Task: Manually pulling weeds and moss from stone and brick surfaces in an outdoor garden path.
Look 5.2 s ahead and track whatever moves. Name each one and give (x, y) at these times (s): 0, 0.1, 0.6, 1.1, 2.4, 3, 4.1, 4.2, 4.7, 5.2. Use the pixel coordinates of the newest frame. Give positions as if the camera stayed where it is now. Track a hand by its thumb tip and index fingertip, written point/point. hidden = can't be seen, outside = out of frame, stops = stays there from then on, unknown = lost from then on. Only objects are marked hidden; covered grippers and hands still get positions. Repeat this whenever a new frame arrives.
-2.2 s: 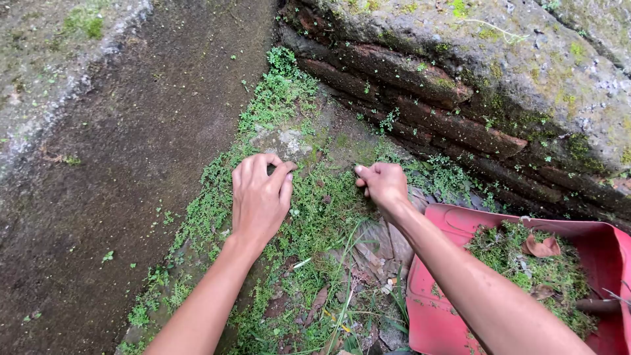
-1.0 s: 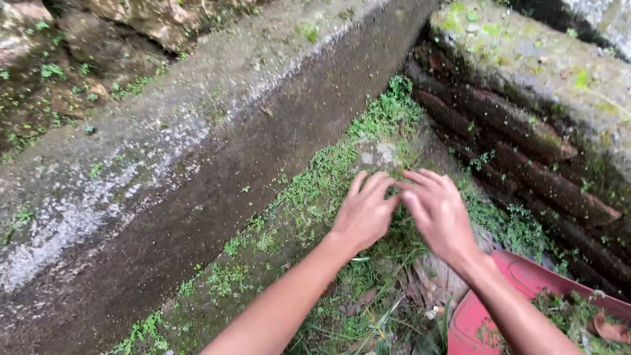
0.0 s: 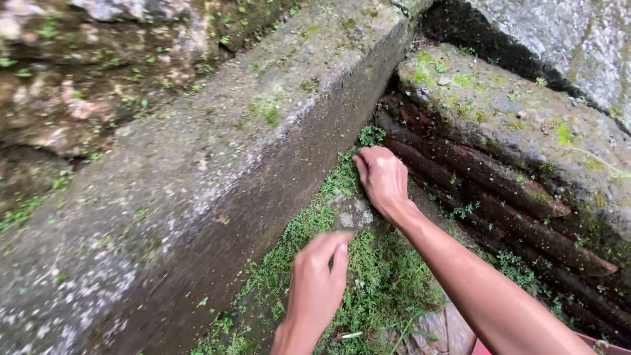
left hand: (345, 246)/(352, 237) (356, 204)/(360, 190) (362, 125)/(362, 135) (354, 211)/(350, 202) (366, 206)/(374, 198) (340, 173)/(342, 166) (322, 206)/(325, 184) (320, 199)/(328, 168) (321, 203)/(329, 194) (321, 245)/(328, 233)
right hand: (359, 158)/(366, 160) (360, 167)/(362, 163) (435, 210)/(430, 202) (368, 153)/(368, 131) (395, 175)/(384, 151) (391, 171)/(387, 168) (351, 191)/(347, 188) (356, 212)/(351, 203) (338, 177)/(336, 158) (314, 189)/(331, 175)

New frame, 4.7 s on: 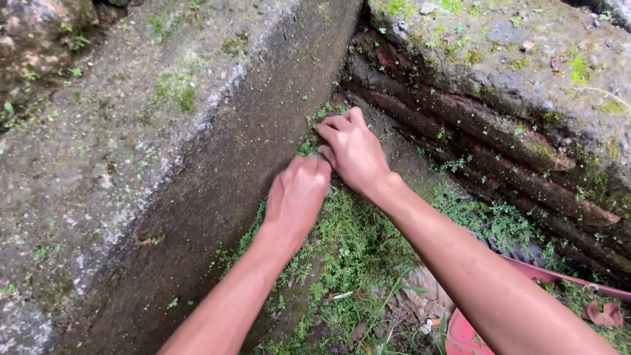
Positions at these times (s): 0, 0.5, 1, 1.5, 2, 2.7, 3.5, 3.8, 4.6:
left hand: (310, 177)/(319, 167) (313, 223)/(320, 210) (316, 215)/(320, 202) (315, 212)/(321, 201) (315, 210)/(318, 199) (314, 212)/(318, 199) (315, 201)/(317, 185) (346, 156)/(338, 135) (332, 149)/(339, 137)
right hand: (328, 147)/(324, 126) (303, 162)/(321, 144) (317, 140)/(323, 138) (334, 138)/(343, 116) (338, 154)/(343, 159) (340, 145)/(344, 147) (345, 179)/(346, 170) (376, 180)/(371, 164) (373, 153)/(372, 133)

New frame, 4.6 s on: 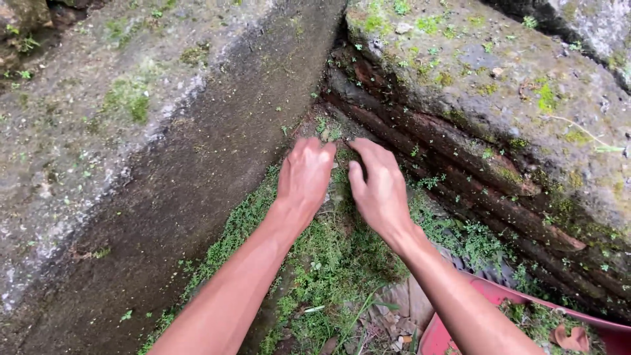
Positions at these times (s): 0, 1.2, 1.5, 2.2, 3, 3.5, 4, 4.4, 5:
tuft of long grass: (365, 310) (365, 310) (365, 310) (365, 310) (365, 310) (365, 310) (365, 310) outside outside
clump of small leafy weeds: (355, 251) (355, 251) (355, 251) (340, 265) outside outside outside outside outside
left hand: (314, 158)/(323, 146) (303, 160)/(310, 145) (289, 205)/(302, 189) (327, 235)/(332, 198) (339, 324)/(360, 305) outside outside/(397, 330) outside outside
right hand: (354, 164)/(354, 144) (358, 147)/(362, 150) (336, 208)/(337, 201) (359, 237)/(367, 212) (446, 318)/(435, 305) outside outside/(502, 351) outside outside

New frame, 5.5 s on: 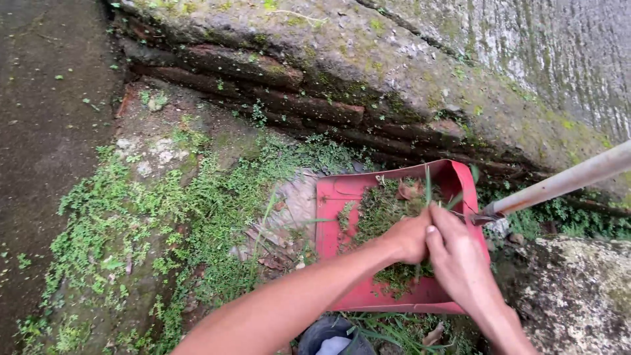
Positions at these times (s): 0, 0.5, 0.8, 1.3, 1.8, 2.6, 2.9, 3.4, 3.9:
tuft of long grass: (434, 212) (419, 216) (405, 229) (405, 229) hidden hidden hidden hidden hidden
left hand: (427, 243)/(431, 223) (391, 234)/(404, 222) (381, 221)/(394, 212) (192, 176)/(181, 145) (90, 246)/(91, 229) (120, 250)/(128, 238) (122, 252)/(121, 236) (133, 231)/(130, 213) (135, 236)/(133, 217)
right hand: (435, 229)/(435, 204) (420, 204)/(429, 199) (424, 210)/(432, 193) (226, 153)/(220, 141) (139, 214)/(130, 183) (148, 214)/(139, 207) (138, 190)/(127, 160) (155, 199)/(158, 191) (138, 143)/(152, 119)

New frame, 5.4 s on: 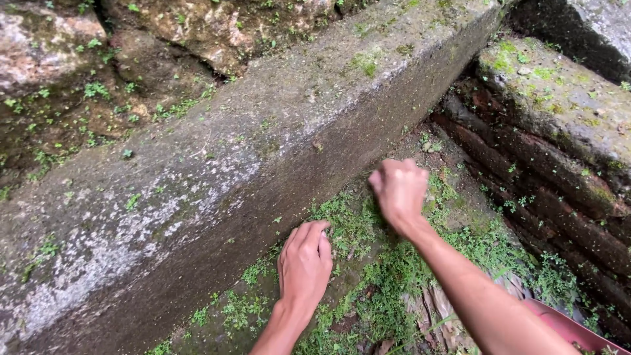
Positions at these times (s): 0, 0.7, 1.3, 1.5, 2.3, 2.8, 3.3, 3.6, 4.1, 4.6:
left hand: (318, 238)/(324, 225) (328, 236)/(335, 221) (350, 200)/(355, 195) (349, 195)/(353, 189) (336, 224)/(342, 220) (350, 215)/(359, 204) (397, 217)/(405, 205) (360, 255)/(375, 237) (350, 230)/(356, 220) (398, 253)/(408, 242)
right hand: (386, 175)/(383, 178) (382, 177)/(383, 180) (425, 218)/(419, 207) (437, 220)/(430, 210) (375, 165)/(378, 168) (399, 213)/(382, 194) (437, 206)/(428, 193) (367, 182)/(381, 159) (379, 194)/(378, 190) (418, 199)/(421, 178)

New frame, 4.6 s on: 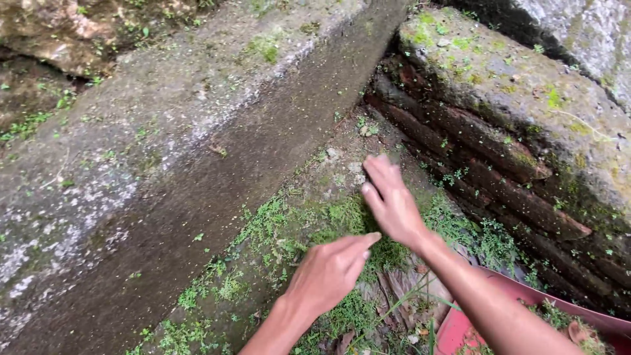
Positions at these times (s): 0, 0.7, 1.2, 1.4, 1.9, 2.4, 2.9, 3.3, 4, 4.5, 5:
left hand: (352, 244)/(362, 230) (338, 238)/(345, 220) (354, 253)/(365, 237) (343, 239)/(355, 212) (311, 238)/(319, 225) (327, 210)/(332, 202) (321, 233)/(320, 222) (327, 216)/(333, 200) (313, 241)/(321, 228) (347, 285)/(357, 270) (266, 279)/(271, 265)
right hand: (367, 185)/(368, 161) (373, 169)/(373, 162) (372, 203)/(375, 206) (386, 218)/(384, 206) (347, 198)/(346, 195) (362, 248)/(364, 229) (346, 202)/(350, 199) (358, 263)/(357, 260) (356, 198)/(359, 193) (368, 237)/(369, 221) (268, 204)/(284, 193)

